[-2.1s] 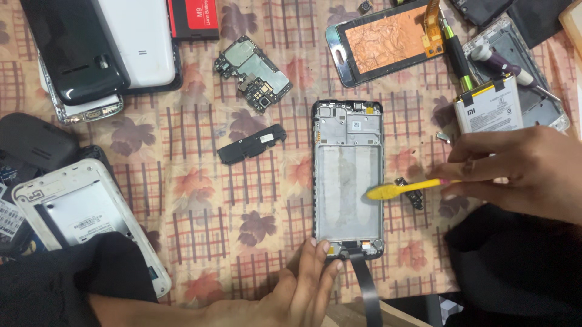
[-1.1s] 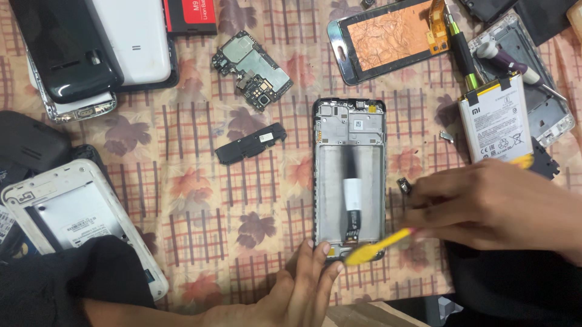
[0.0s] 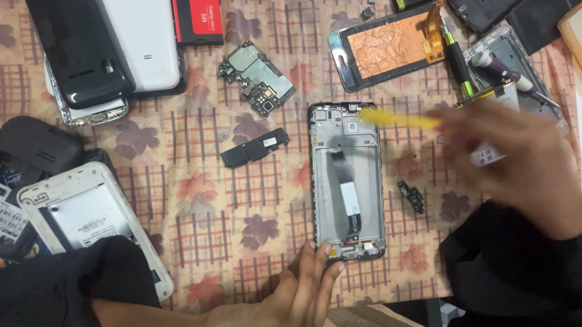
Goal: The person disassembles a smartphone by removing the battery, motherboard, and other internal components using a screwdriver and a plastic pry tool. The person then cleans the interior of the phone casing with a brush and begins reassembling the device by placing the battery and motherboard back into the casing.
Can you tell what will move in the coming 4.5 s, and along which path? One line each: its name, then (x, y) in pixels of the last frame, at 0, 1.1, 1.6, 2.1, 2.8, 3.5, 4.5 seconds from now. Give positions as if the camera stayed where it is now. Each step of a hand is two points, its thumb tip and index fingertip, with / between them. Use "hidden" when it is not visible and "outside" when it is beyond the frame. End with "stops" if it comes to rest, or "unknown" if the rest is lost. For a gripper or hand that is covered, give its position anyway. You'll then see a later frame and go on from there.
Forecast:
yellow and pink toothbrush: (436, 124) (501, 135) (399, 169) (362, 160) (348, 165) (422, 136) (531, 72)
white Mi battery: (491, 123) (422, 188) (363, 197) (349, 198) (356, 208) stops
open phone casing with ribbon cable: (346, 182) (349, 180) (345, 181) (344, 183) (354, 191) (353, 192) (354, 198)
left hand: (309, 287)/(323, 262) (325, 298)/(343, 267) (314, 306)/(341, 274) (316, 303)/(344, 271) (325, 310)/(355, 279) (338, 307)/(362, 273) (274, 120)/(266, 20)
right hand: (441, 137)/(428, 115) (460, 149)/(470, 126) (388, 191)/(390, 143) (367, 196)/(360, 147) (371, 204)/(353, 160) (416, 139)/(423, 112) (404, 178)/(395, 174)

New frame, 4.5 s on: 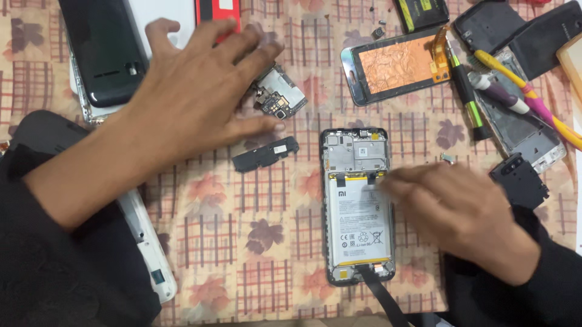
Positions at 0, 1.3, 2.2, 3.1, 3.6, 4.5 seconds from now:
phone motherboard: (275, 89) (356, 139) (359, 142) (362, 149) (360, 138) (353, 151)
left hand: (282, 128)/(277, 39) (319, 211)/(342, 159) (314, 186)/(323, 148) (310, 190)/(330, 142) (306, 182)/(328, 128) (304, 188)/(330, 135)
right hand: (403, 187)/(394, 183) (372, 202)/(380, 160) (388, 216)/(394, 177) (388, 236)/(390, 176) (383, 217)/(407, 184) (386, 220)/(400, 185)

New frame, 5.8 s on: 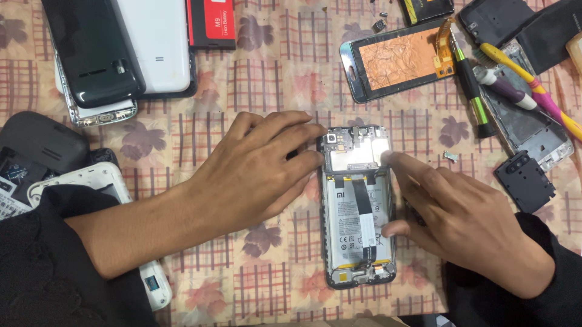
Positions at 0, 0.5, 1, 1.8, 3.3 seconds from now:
left hand: (306, 179)/(309, 159) (313, 192)/(334, 165) (314, 196)/(331, 163) (320, 206)/(333, 160) (320, 224)/(338, 160)
right hand: (387, 232)/(410, 187) (390, 227)/(417, 191) (386, 225)/(394, 177) (394, 215)/(393, 163) (389, 202)/(379, 167)

